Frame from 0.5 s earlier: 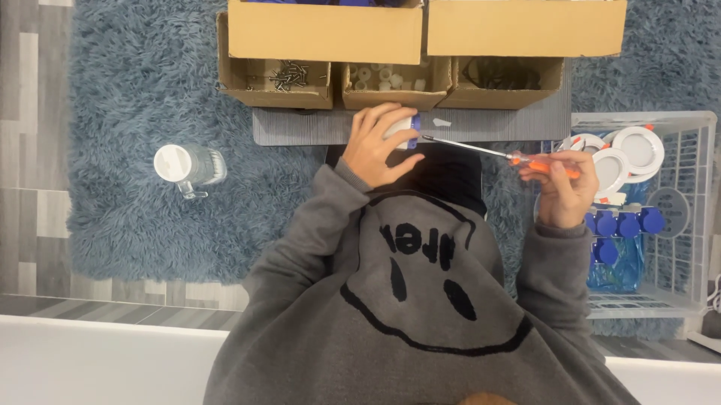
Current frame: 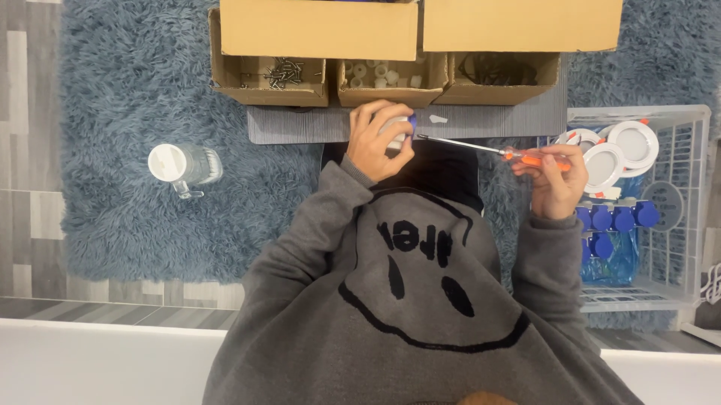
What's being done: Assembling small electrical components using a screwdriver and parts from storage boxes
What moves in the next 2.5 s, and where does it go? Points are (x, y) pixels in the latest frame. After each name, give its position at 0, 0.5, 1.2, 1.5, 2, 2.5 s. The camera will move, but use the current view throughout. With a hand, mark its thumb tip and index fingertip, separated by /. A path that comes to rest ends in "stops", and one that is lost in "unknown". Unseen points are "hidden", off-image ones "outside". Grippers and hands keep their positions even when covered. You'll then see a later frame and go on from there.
orange-handled screwdriver: (508, 154) (505, 152) (505, 152) (497, 151) (495, 148) (489, 154)
right hand: (551, 155)/(550, 148) (551, 152)/(548, 143) (551, 152)/(547, 144) (544, 152)/(540, 144) (538, 146)/(530, 143) (538, 147)/(516, 144)

